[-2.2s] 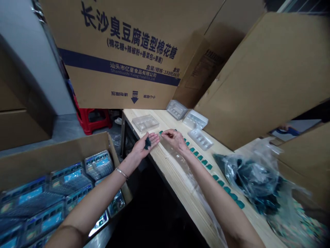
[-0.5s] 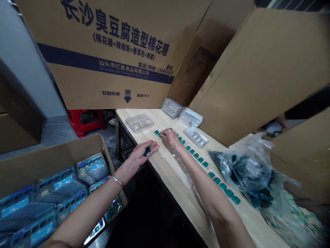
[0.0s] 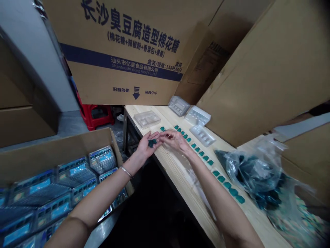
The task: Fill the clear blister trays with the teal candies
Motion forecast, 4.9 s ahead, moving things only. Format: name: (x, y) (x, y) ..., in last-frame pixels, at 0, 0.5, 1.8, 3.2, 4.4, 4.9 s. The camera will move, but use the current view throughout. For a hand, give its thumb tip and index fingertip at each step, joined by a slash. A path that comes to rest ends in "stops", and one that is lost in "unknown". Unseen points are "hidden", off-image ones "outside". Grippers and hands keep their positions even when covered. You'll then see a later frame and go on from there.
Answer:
teal candy: hidden (163, 142) (176, 136) (171, 142) (168, 133) (170, 132)
left hand: (152, 132)/(159, 131) (160, 136)/(162, 137) (169, 138)/(172, 140) (171, 142)/(167, 140) (164, 141)/(163, 140) (164, 141)/(163, 140)
right hand: (162, 137)/(159, 134) (166, 143)/(163, 139) (181, 136)/(180, 135) (172, 140)/(169, 140) (170, 134)/(167, 133) (172, 131)/(169, 130)

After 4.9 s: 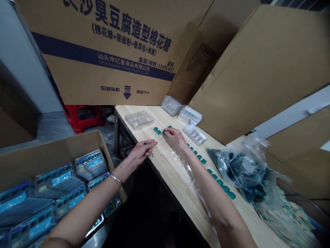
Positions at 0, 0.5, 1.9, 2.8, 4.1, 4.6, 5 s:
teal candy: hidden hidden (160, 143) (165, 147) (165, 138) stops
left hand: (158, 143)/(157, 142) (158, 144)/(157, 142) (159, 141)/(163, 144) (166, 148)/(169, 143) (162, 148)/(160, 147) (154, 142)/(158, 143) (155, 137)/(162, 138)
right hand: (165, 133)/(163, 131) (164, 135)/(161, 132) (163, 147)/(160, 142) (168, 149)/(167, 147) (165, 138)/(164, 136) (162, 140)/(163, 139) (156, 155)/(153, 150)

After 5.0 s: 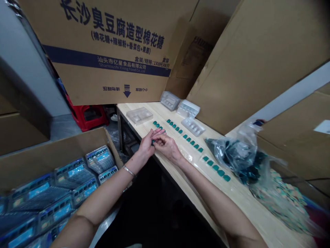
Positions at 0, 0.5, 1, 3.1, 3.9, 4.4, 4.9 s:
teal candy: (153, 142) (165, 138) (169, 135) stops
clear plastic bag: (238, 152) (238, 152) (238, 152) (239, 151) (237, 152) (244, 152) (244, 148)
left hand: (153, 129)/(160, 129) (165, 141)/(165, 135) (165, 138)/(164, 136) (242, 149)/(237, 131) (245, 160)/(241, 159) (249, 153)/(240, 152) (255, 140)/(245, 140)
right hand: (154, 143)/(151, 139) (167, 139)/(166, 138) (170, 135)/(170, 132) (261, 155)/(265, 149) (260, 149)/(257, 151) (270, 157)/(261, 145) (272, 161)/(257, 149)

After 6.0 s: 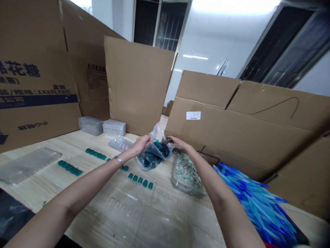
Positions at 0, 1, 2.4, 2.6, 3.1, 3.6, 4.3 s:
clear plastic bag: (157, 146) (156, 145) (184, 152) (178, 149) (161, 143) (154, 144) (156, 146)
plastic-lined tub of teal candies: (148, 160) (148, 160) (148, 160) (144, 159) (142, 154) stops
right hand: (169, 145)/(167, 142) (159, 141)/(157, 135) (195, 142)/(197, 143) (185, 137)/(187, 138) (169, 135)/(168, 135) (148, 140)/(145, 138) (161, 138)/(172, 131)

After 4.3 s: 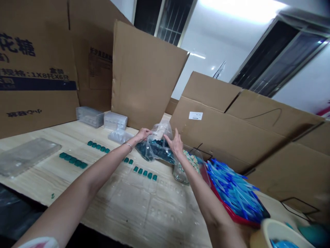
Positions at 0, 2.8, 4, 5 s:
clear plastic bag: (161, 143) (160, 129) (195, 147) (195, 159)
left hand: (155, 133)/(153, 135) (145, 135)/(143, 134) (158, 137)/(158, 134) (142, 135)/(140, 135)
right hand: (167, 136)/(176, 129) (172, 112)/(169, 115) (219, 146)/(214, 146) (158, 143)/(159, 143)

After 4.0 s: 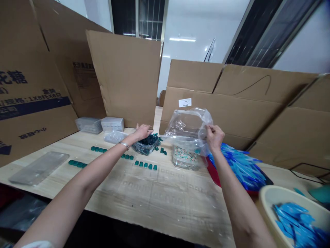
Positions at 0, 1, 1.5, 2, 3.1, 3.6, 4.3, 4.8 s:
clear plastic bag: (188, 132) (190, 143) (190, 143) (190, 143) (186, 147) (185, 145) (187, 144) (190, 151)
plastic-lined tub of teal candies: (146, 143) (145, 142) (145, 140) (142, 139) stops
left hand: (152, 131)/(151, 128) (137, 132)/(136, 133) (136, 128)/(135, 130) (134, 126)/(133, 128) (166, 136)/(167, 134) (166, 130)/(167, 135) (178, 122)/(175, 124) (177, 126)/(176, 126)
right hand: (208, 127)/(205, 127) (154, 136)/(155, 136) (155, 131)/(157, 131) (159, 124)/(161, 123) (215, 149)/(212, 151) (177, 132)/(175, 127) (180, 125)/(179, 126) (177, 122)/(178, 123)

